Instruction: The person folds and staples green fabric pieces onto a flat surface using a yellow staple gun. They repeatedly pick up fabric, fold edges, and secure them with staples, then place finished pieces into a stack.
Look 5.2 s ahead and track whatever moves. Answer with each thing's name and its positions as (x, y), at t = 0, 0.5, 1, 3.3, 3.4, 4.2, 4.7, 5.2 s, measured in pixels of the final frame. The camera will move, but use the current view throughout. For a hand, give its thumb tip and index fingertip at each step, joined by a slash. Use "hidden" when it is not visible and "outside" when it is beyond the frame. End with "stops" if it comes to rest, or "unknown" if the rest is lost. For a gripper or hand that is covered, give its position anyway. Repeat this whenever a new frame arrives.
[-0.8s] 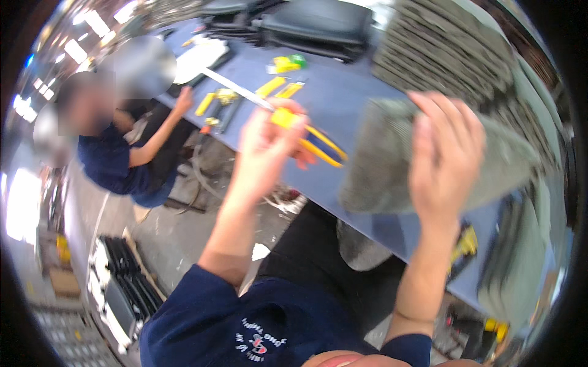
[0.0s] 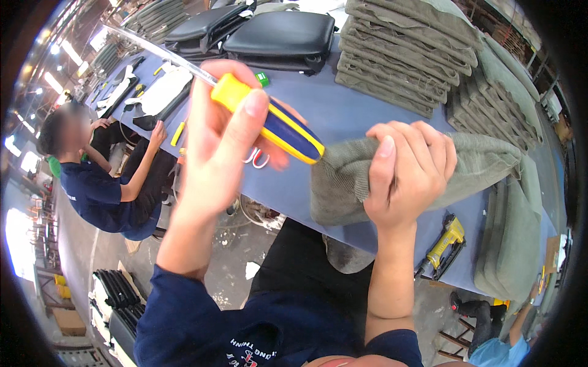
yellow and blue screwdriver: (230, 93) (141, 85) (190, 3) (133, 154) (164, 115) (209, 43) hidden hidden
green fabric-covered seat cushion: (418, 172) (414, 182) (367, 204) (327, 148) (326, 145) (330, 155) (309, 163) (315, 161)
left hand: (174, 77)/(192, 59) (172, 80)/(191, 61) (122, 9)/outside (151, 129)/(151, 114) (169, 101)/(172, 93) (212, 41)/(221, 46) unknown
right hand: (383, 142)/(379, 134) (385, 150)/(384, 143) (409, 167)/(398, 145) (302, 77)/(325, 84) (305, 79)/(325, 82) (305, 89)/(328, 93) (300, 83)/(329, 97) (309, 72)/(330, 79)

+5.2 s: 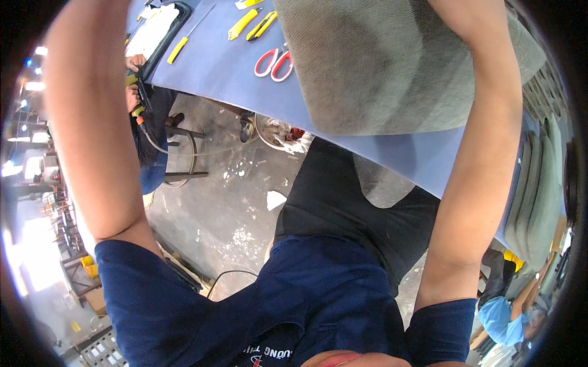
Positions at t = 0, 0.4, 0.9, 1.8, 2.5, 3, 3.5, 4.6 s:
yellow and blue screwdriver: hidden hidden outside (305, 54) (330, 47) stops
green fabric-covered seat cushion: (395, 62) (398, 49) (425, 62) (461, 109) (411, 218) (428, 104) (433, 96) (502, 112)
right hand: outside outside outside (498, 58)/(479, 57) (459, 249)/(455, 242) (508, 202)/(504, 192) (473, 136)/(485, 134) (566, 166)/(555, 145)

